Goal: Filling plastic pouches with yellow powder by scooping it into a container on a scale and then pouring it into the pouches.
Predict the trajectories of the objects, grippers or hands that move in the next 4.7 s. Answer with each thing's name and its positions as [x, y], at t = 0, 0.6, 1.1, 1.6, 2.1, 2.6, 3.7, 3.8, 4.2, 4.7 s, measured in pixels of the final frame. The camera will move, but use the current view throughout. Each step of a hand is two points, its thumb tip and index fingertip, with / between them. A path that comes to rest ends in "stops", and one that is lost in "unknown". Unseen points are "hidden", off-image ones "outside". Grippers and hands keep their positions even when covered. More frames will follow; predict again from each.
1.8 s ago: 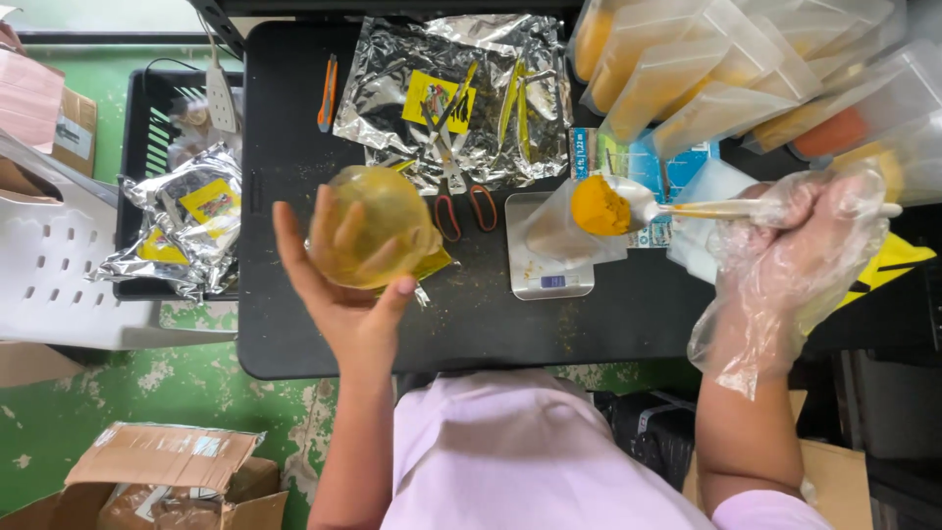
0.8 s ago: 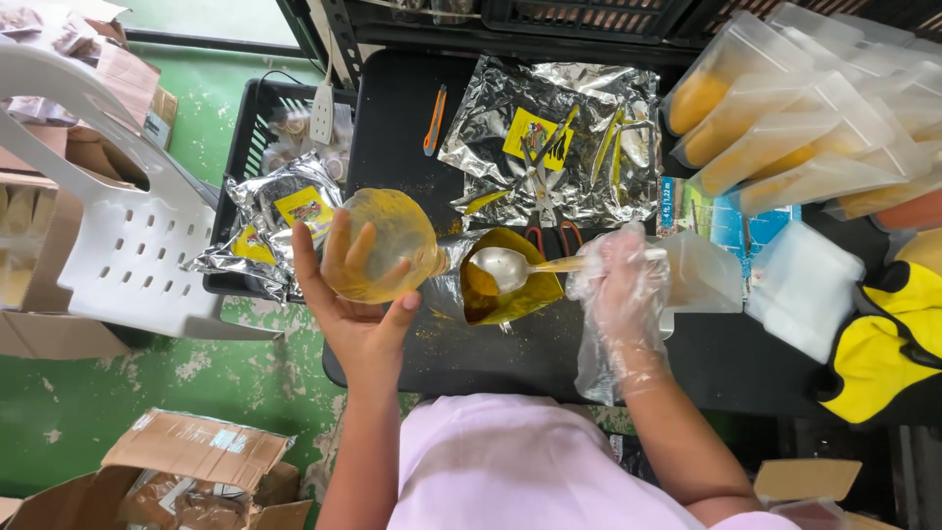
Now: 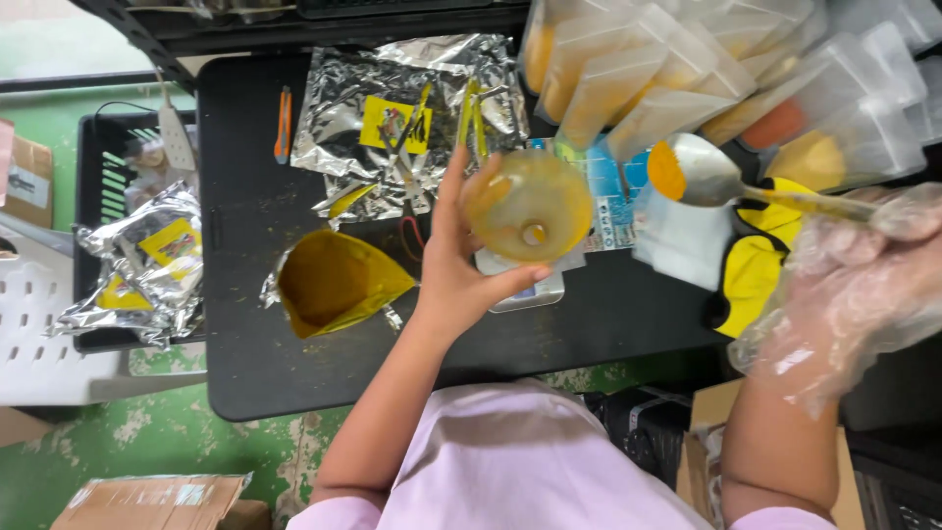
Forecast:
translucent yellow-stained funnel: [527, 208] [569, 209] [539, 195] [169, 240] [174, 258] [223, 249] [566, 191] [565, 188] [501, 165] [217, 234]
metal spoon: [740, 188] [618, 224] [753, 173] [382, 280] [427, 264] [471, 249] [654, 202] [672, 197] [749, 167] [462, 253]
open foil bag of yellow powder: [339, 281] [339, 281] [339, 281] [339, 281] [312, 291] [342, 288] stops
left hand: [544, 271]/[458, 153] [598, 261]/[533, 153] [561, 254]/[479, 141] [190, 290]/[21, 255] [181, 296]/[41, 274] [253, 293]/[84, 260] [600, 246]/[540, 129] [598, 245]/[533, 126] [530, 226]/[431, 132] [237, 293]/[69, 250]
right hand: [933, 205]/[909, 229] [658, 328]/[654, 284] outside/[884, 270] [468, 284]/[454, 282] [363, 257]/[366, 280] [603, 241]/[586, 260] [812, 205]/[784, 245] [838, 205]/[813, 233] outside/[903, 226] [582, 240]/[570, 267]

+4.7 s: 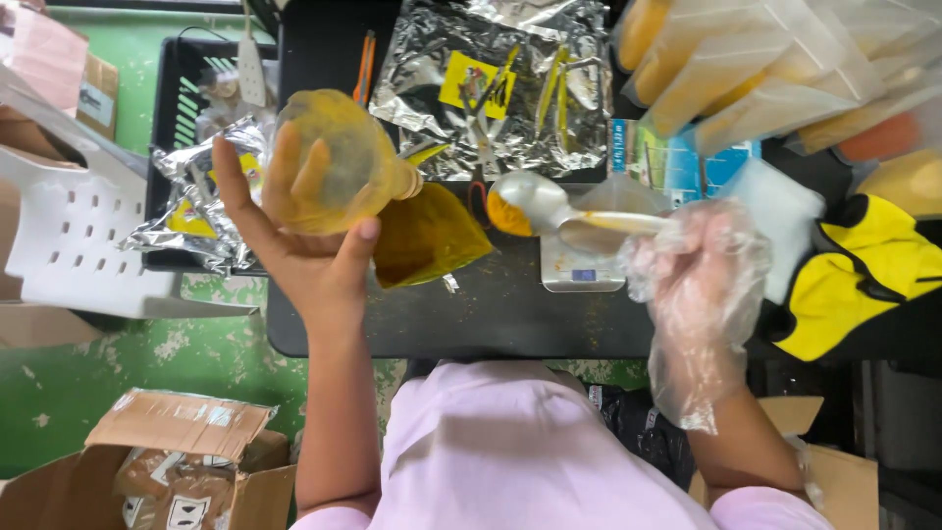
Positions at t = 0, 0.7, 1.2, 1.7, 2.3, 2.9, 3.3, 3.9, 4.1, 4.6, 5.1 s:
translucent yellow-stained funnel: [336, 163] [319, 180] [353, 177] [487, 202] [535, 93] [522, 90] stops
metal spoon: [574, 218] [469, 245] [459, 263] [565, 202] [593, 140] stops
translucent zip pouch with yellow powder: [618, 211] [618, 211] [618, 211] [618, 211] [618, 211] [621, 214] [622, 195] [777, 282] [783, 294] [740, 285] [748, 293]
yellow and grey cloth: [857, 275] [857, 275] [857, 275] [857, 275] [857, 275] [857, 275] [857, 275] [857, 275] [903, 275] [860, 265] [853, 269]
left hand: [368, 223]/[220, 155] [324, 236]/[208, 148] [361, 234]/[251, 141] [518, 256]/[405, 173] [570, 107]/[495, 60] [658, 271]/[575, 166] [668, 224]/[607, 137] [802, 317]/[807, 227] [817, 347]/[814, 233] [764, 262]/[775, 252] [780, 276]/[788, 270]
right hand: [712, 221]/[689, 248] [527, 266]/[515, 277] [472, 328]/[468, 318] [646, 216]/[625, 268] [634, 137]/[617, 126] [683, 179]/[685, 159] [747, 264]/[748, 252] [794, 339]/[804, 335] [859, 323]/[872, 323] [798, 276]/[800, 264] [797, 272]/[795, 250]

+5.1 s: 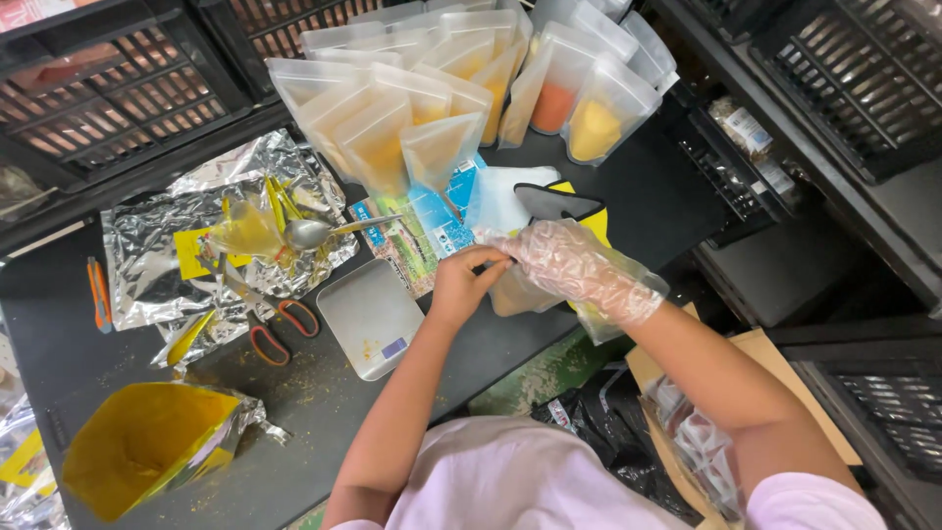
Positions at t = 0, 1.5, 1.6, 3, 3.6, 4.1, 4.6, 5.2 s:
translucent zip pouch with yellow powder: [518, 286] [524, 303] [518, 299] [478, 264] [486, 260] [469, 246] [470, 260] [486, 267]
yellow and grey cloth: [574, 221] [548, 241] [548, 241] [567, 297] [553, 282] [562, 286] stops
left hand: [509, 266]/[510, 259] [518, 281]/[525, 273] [513, 281]/[519, 274] [461, 251]/[466, 243] [466, 257]/[469, 250] [461, 256]/[447, 211] [462, 254]/[464, 244] [481, 263]/[468, 267]
right hand: [517, 256]/[511, 238] [545, 294]/[531, 264] [548, 287]/[535, 263] [494, 252]/[483, 232] [527, 194]/[534, 200] [586, 196]/[582, 134] [491, 245]/[498, 224] [524, 243]/[525, 254]

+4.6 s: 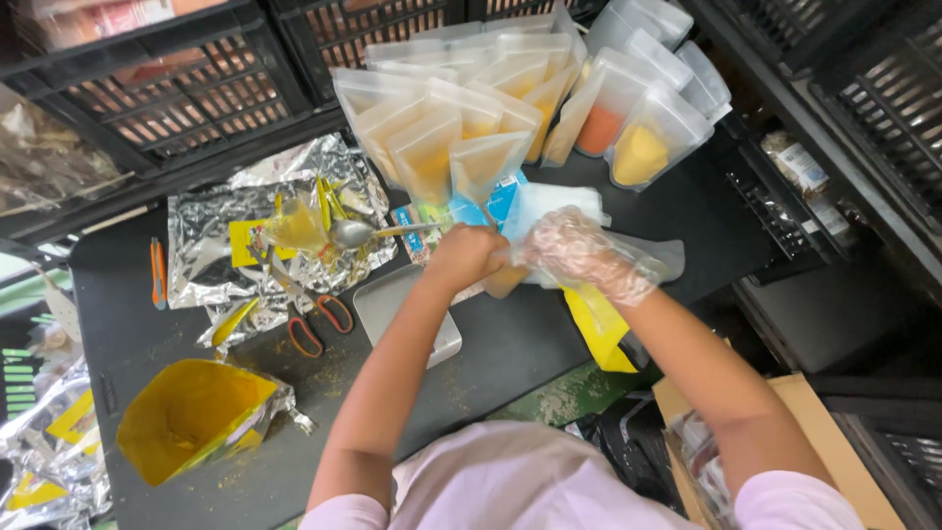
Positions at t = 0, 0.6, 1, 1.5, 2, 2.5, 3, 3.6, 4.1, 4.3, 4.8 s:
translucent zip pouch with yellow powder: [508, 269] [524, 277] [503, 290] [500, 268] [481, 161] [472, 190] stops
empty translucent zip pouch: hidden hidden hidden hidden hidden hidden [552, 233] [464, 295] [372, 342] [394, 349] [434, 343]
yellow and grey cloth: [611, 306] [611, 306] [611, 306] [611, 306] [606, 280] [647, 265] [625, 263] stops
left hand: [501, 263]/[504, 252] [520, 272]/[507, 276] [492, 284]/[481, 285] [485, 254]/[483, 252] [492, 193]/[488, 150] [532, 236]/[526, 203] [516, 228]/[507, 245] [484, 332]/[483, 334] [386, 374]/[381, 391] [410, 372]/[401, 390] [434, 366]/[419, 378]
right hand: [531, 256]/[540, 236] [565, 257]/[565, 268] [559, 260]/[563, 272] [541, 225]/[554, 245] [577, 288]/[589, 239] [669, 290]/[672, 285] [621, 306]/[640, 293] [489, 324]/[488, 311] [404, 333]/[400, 349] [425, 363]/[421, 356] [432, 353]/[450, 354]

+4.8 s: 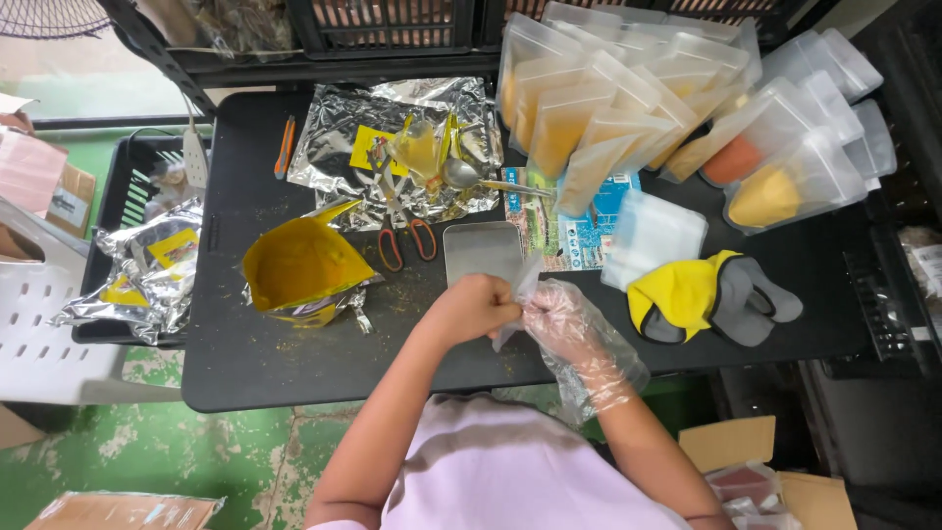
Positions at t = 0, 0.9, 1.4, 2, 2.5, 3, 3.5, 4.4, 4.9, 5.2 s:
translucent yellow-stained funnel: [419, 152] [419, 152] [419, 152] [419, 152] [419, 152] [419, 152] [419, 152] [424, 152] [490, 148] [533, 215]
empty translucent zip pouch: [518, 297] [524, 283] [447, 293] [550, 274] [546, 263] [538, 299] [524, 327] [389, 326] [441, 299] [492, 273]
left hand: [514, 316]/[496, 322] [524, 295]/[507, 300] [538, 302]/[521, 301] [504, 243]/[484, 245] [481, 242]/[469, 233] [466, 296]/[459, 284] [508, 363]/[552, 274] [404, 344]/[407, 280] [468, 323]/[439, 246] [516, 298]/[482, 221]
right hand: [510, 307]/[525, 315] [542, 294]/[559, 309] [500, 370]/[493, 332] [657, 303]/[590, 266] [656, 298]/[589, 255] [681, 302]/[635, 305] [528, 369]/[533, 344] [445, 127]/[406, 143] [495, 174]/[504, 165] [552, 240]/[562, 232]

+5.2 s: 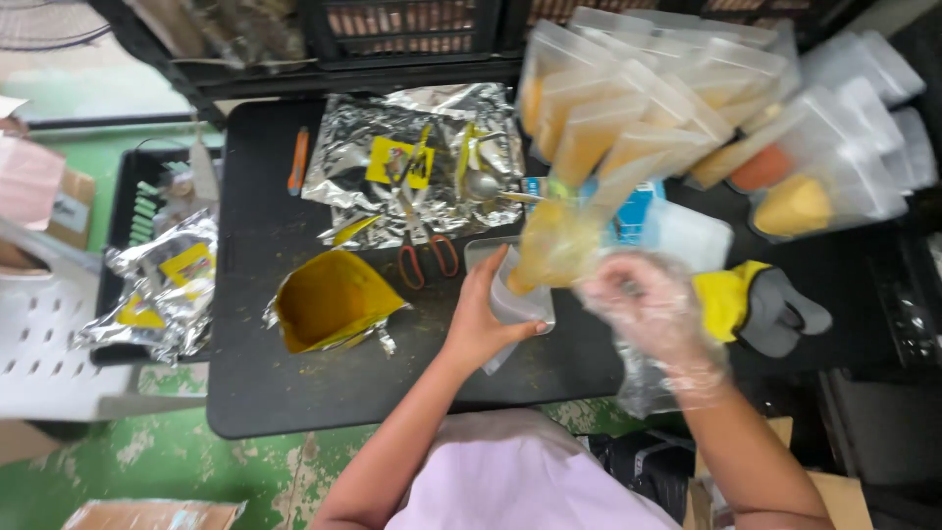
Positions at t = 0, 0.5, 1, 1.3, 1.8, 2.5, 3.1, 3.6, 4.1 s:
translucent yellow-stained funnel: [556, 244] [479, 293] [458, 307] [454, 323] [367, 382] [255, 337] [295, 329] [307, 320] [319, 297]
metal spoon: [505, 193] [505, 193] [504, 183] [508, 209] [420, 301] hidden hidden hidden [423, 252]
open foil bag of yellow powder: [336, 300] [336, 300] [336, 300] [336, 300] [336, 300] [316, 297] [380, 311] [422, 319] [385, 263]
empty translucent zip pouch: [515, 306] [493, 355] [481, 376] [454, 399] [348, 456] [245, 407] [257, 400] [258, 392] [279, 367]
left hand: [541, 332]/[504, 252] [509, 331]/[463, 290] [492, 339]/[450, 304] [481, 362]/[438, 313] [372, 428]/[336, 362] [261, 407]/[252, 345] [277, 406]/[273, 314] [280, 400]/[289, 307] [300, 375]/[300, 286]
right hand: [583, 283]/[593, 275] [521, 199]/[519, 192] [518, 206]/[514, 186] [535, 228]/[520, 235] [438, 363]/[433, 364] [319, 311]/[344, 317] [390, 289]/[395, 291] [460, 281]/[462, 272] [442, 234]/[432, 235]

